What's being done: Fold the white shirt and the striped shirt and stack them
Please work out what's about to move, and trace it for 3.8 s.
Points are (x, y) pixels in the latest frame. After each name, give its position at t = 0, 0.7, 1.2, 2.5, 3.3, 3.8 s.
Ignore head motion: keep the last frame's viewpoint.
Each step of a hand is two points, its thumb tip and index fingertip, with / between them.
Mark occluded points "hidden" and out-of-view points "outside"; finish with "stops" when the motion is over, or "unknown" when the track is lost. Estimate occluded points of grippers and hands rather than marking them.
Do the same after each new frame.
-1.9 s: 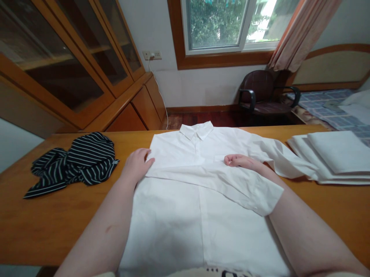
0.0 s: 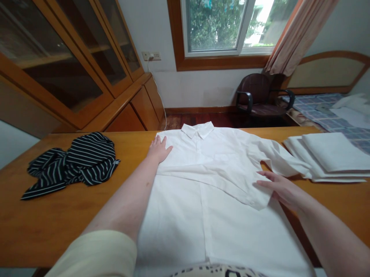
right hand: (254, 181)/(253, 173) (258, 203)/(264, 209) (263, 181)/(267, 179) (223, 173)/(223, 169) (225, 182)/(225, 185) (224, 180)/(223, 183)

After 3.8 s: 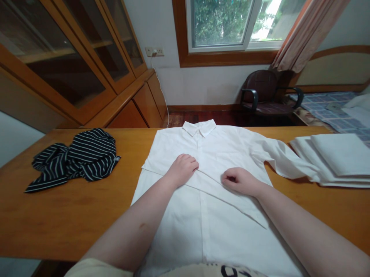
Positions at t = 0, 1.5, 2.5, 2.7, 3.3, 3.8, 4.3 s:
left hand: (196, 168)/(196, 170) (210, 181)/(213, 165) (148, 161)/(146, 164) (148, 168)/(145, 166) (146, 165)/(144, 167) (150, 156)/(147, 161) (146, 153)/(143, 153)
right hand: (225, 181)/(224, 184) (223, 182)/(218, 185) (223, 182)/(219, 184) (223, 182)/(219, 184) (228, 169)/(224, 167) (229, 168)/(226, 164) (229, 168)/(226, 164)

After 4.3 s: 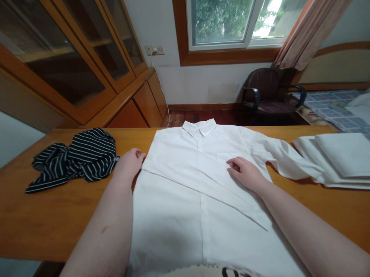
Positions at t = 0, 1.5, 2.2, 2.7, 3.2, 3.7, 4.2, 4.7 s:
left hand: (146, 154)/(143, 153) (174, 143)/(163, 133) (173, 142)/(163, 134) (172, 137)/(159, 130) (198, 156)/(189, 144) (199, 163)/(193, 149) stops
right hand: (230, 168)/(227, 165) (219, 188)/(214, 167) (220, 183)/(216, 165) unknown

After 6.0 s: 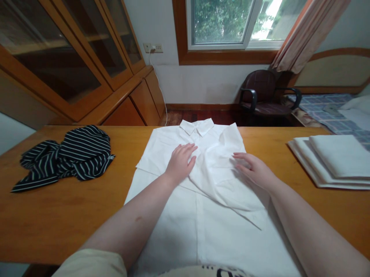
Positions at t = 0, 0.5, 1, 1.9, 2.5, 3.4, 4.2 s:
left hand: (196, 159)/(199, 150) (207, 183)/(211, 181) (199, 175)/(201, 169) (179, 151)/(182, 142) (163, 143)/(165, 134) (174, 174)/(174, 170) (166, 175)/(162, 179)
right hand: (236, 165)/(232, 158) (238, 161)/(235, 162) (256, 154)/(256, 152) (260, 156)/(253, 147) (260, 155)/(251, 148) (249, 161)/(245, 155) (260, 149)/(257, 156)

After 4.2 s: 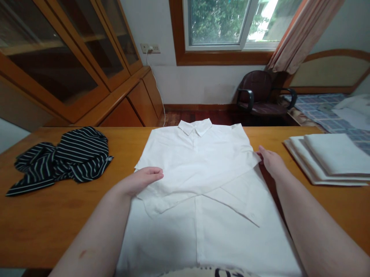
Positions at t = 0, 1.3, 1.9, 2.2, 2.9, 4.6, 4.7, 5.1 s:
left hand: (164, 175)/(160, 180) (151, 192)/(149, 190) (148, 201)/(150, 191) (155, 195)/(156, 188) (168, 209)/(170, 212) (175, 181)/(177, 167) stops
right hand: (256, 148)/(254, 156) (250, 151)/(252, 158) (249, 153)/(251, 158) (248, 152)/(251, 159) (240, 156)/(240, 156) unknown

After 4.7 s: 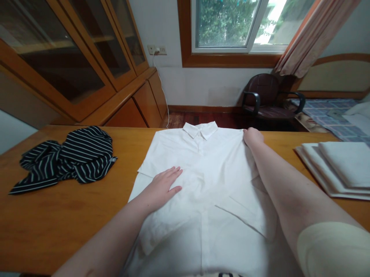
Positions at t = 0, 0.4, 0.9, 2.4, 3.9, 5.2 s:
left hand: (180, 186)/(182, 171) (180, 186)/(183, 171) (176, 180)/(176, 178) (170, 174)/(168, 177) (166, 172)/(164, 177) (211, 150)/(210, 143)
right hand: (242, 129)/(245, 132) (240, 132)/(244, 134) (249, 131)/(250, 137) (243, 135)/(241, 132) (254, 152)/(260, 159) (257, 164)/(263, 172)

